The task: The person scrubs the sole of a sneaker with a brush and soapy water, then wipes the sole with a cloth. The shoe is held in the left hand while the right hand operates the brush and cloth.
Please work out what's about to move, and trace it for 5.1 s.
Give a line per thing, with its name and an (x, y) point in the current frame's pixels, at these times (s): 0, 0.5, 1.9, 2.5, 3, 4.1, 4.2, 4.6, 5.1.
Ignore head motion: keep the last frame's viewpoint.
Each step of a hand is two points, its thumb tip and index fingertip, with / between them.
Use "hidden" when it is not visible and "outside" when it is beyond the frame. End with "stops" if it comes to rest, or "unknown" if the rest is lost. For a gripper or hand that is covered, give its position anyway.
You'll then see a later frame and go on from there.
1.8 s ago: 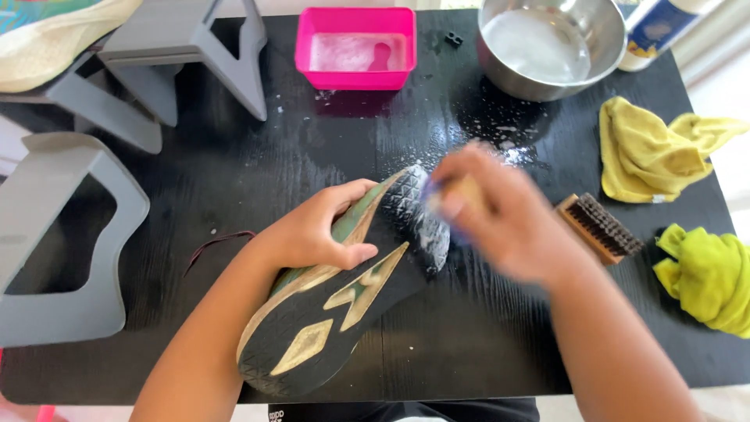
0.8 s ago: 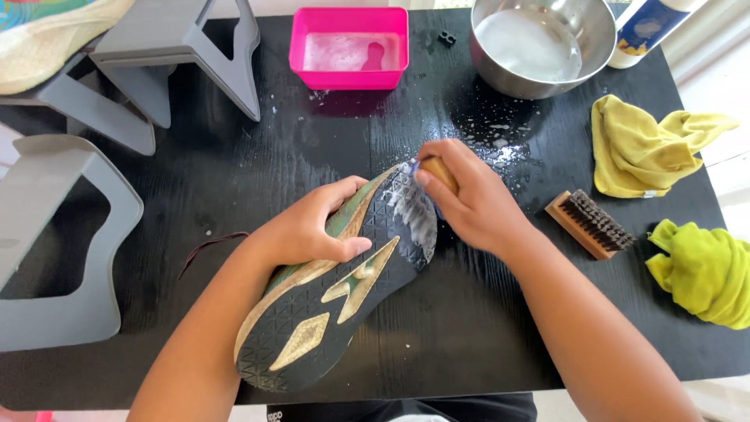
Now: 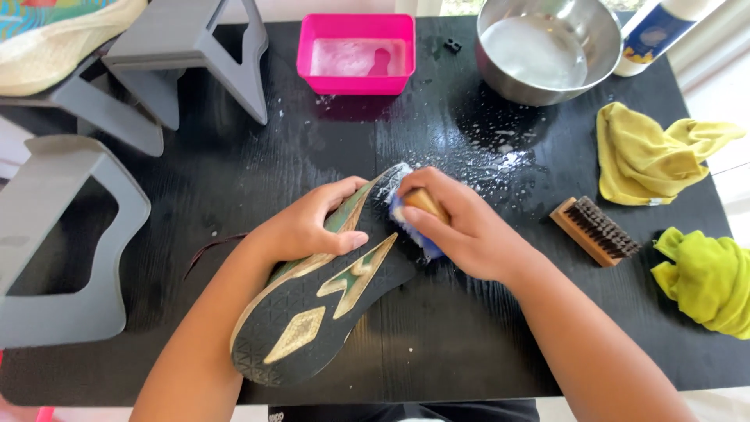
green sneaker with black sole: (332, 274) (335, 275) (335, 278) (337, 276) (337, 277) (338, 278) (338, 281) (339, 293) (340, 294)
wooden brush with blue bristles: (418, 218) (437, 190) (419, 212) (434, 189) (431, 188) (437, 187) (422, 205) (430, 195) (446, 186)
left hand: (370, 236)/(385, 198) (371, 241)/(383, 204) (373, 245)/(380, 205) (372, 244)/(381, 204) (372, 249)/(381, 207) (374, 249)/(381, 207) (375, 248)/(384, 206) (380, 269)/(389, 219) (378, 274)/(392, 219)
right hand: (408, 213)/(394, 197) (426, 186)/(418, 171) (408, 210)/(398, 192) (423, 184)/(413, 174) (417, 185)/(413, 168) (421, 189)/(419, 168) (409, 207)/(399, 186) (418, 195)/(410, 180) (435, 175)/(426, 157)

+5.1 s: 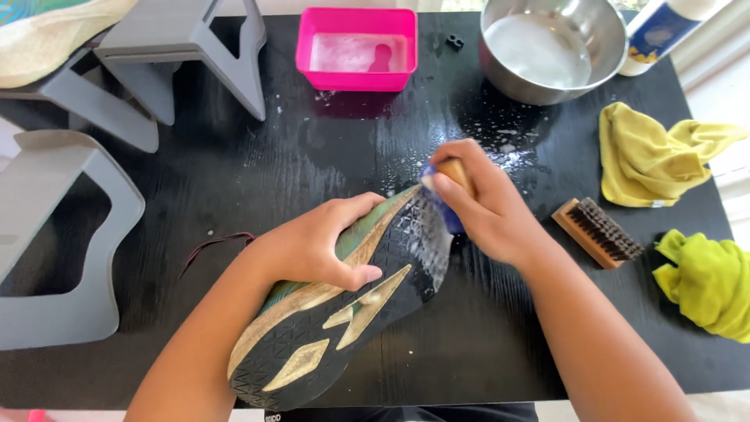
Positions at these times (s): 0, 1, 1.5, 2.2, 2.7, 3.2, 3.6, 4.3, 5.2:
green sneaker with black sole: (341, 298) (334, 288) (339, 293) (337, 294) (334, 288) (337, 288) (332, 284) stops
wooden brush with blue bristles: (450, 188) (450, 216) (437, 195) (440, 190) (440, 194) (429, 188) (440, 191) (428, 205) (442, 199)
left hand: (380, 277)/(394, 220) (369, 261)/(379, 219) (377, 267)/(385, 218) (378, 264)/(387, 221) (375, 253)/(383, 215) (376, 263)/(384, 217) (372, 253)/(382, 215) (370, 249)/(383, 208) (369, 247)/(381, 208)
right hand: (439, 176)/(430, 158) (438, 221)/(425, 199) (422, 201)/(418, 179) (425, 187)/(421, 166) (427, 195)/(421, 173) (421, 181)/(409, 170) (426, 183)/(419, 171) (418, 198)/(405, 188) (429, 198)/(418, 186)

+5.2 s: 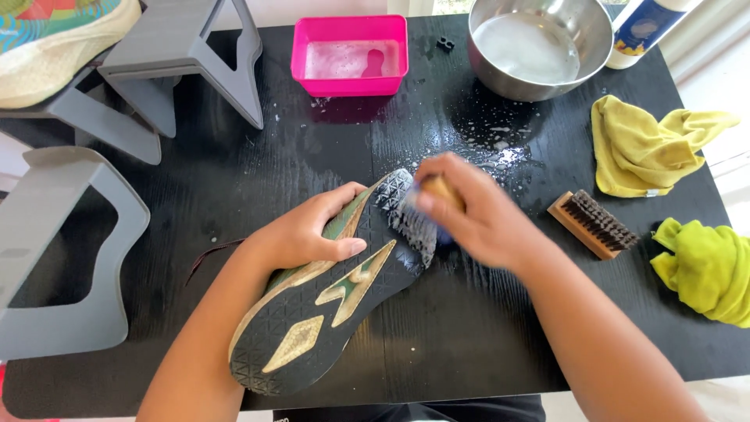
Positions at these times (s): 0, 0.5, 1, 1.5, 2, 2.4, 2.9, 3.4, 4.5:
green sneaker with black sole: (332, 281) (331, 283) (331, 280) (331, 284) (334, 283) (332, 283) (333, 286) (342, 295) (344, 305)
wooden brush with blue bristles: (436, 199) (418, 210) (436, 190) (416, 210) (433, 190) (422, 214) (426, 193) (438, 179) (477, 187)
left hand: (366, 247)/(378, 210) (368, 252)/(377, 212) (365, 245)/(375, 210) (369, 252)/(378, 214) (371, 255)/(378, 215) (370, 254)/(377, 213) (370, 250)/(378, 208) (377, 270)/(387, 217) (359, 302)/(398, 223)
right hand: (423, 198)/(413, 187) (409, 208)/(399, 198) (421, 190)/(416, 172) (411, 208)/(397, 198) (417, 192)/(415, 174) (411, 209)/(399, 195) (415, 185)/(409, 169) (426, 171)/(420, 156) (459, 177)/(442, 164)

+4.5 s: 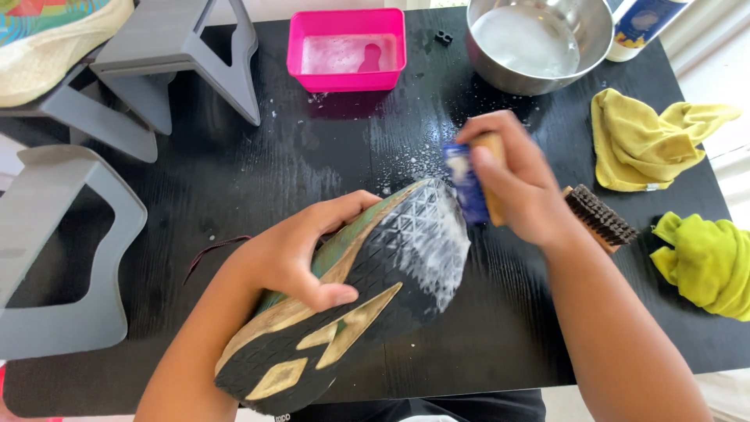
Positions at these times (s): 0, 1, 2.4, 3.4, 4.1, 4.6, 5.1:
green sneaker with black sole: (343, 301) (328, 278) (337, 293) (334, 299) (354, 301) (396, 273) (406, 248)
wooden brush with blue bristles: (477, 179) (425, 199) (427, 185) (461, 201) (559, 132) (582, 167) (588, 157)
left hand: (359, 297)/(396, 218) (361, 241)/(374, 199) (374, 265)/(384, 221) (362, 277)/(386, 215) (382, 273)/(407, 217) (404, 274)/(415, 229) (389, 271)/(403, 217)
right hand: (458, 170)/(441, 157) (416, 198)/(407, 184) (414, 185)/(411, 167) (458, 175)/(441, 167) (556, 153)/(597, 98) (587, 191)/(594, 146) (631, 157)/(658, 130)

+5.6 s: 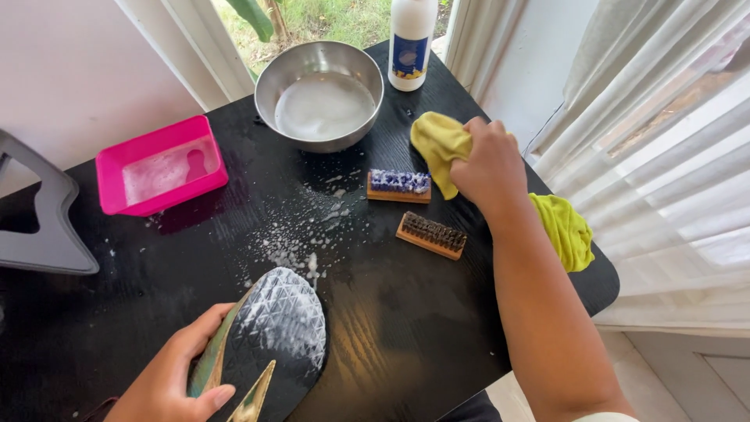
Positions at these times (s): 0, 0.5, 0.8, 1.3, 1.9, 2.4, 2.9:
green sneaker with black sole: (258, 358) (228, 399) outside outside outside outside outside
mustard yellow cloth: (443, 145) (415, 139) (314, 178) (289, 268) stops
lime green cloth: (561, 231) (561, 231) (561, 231) (344, 221) (325, 262) (344, 292) (329, 368)
left hand: (239, 385)/(259, 315) (214, 420)/(245, 322) outside/(167, 371) outside outside/(182, 413) outside/(226, 386) outside/(225, 351)
right hand: (468, 164)/(464, 141) (455, 140)/(472, 125) (349, 188)/(366, 141) (311, 262)/(317, 208) (283, 289)/(271, 263) (242, 418)/(226, 345) outside

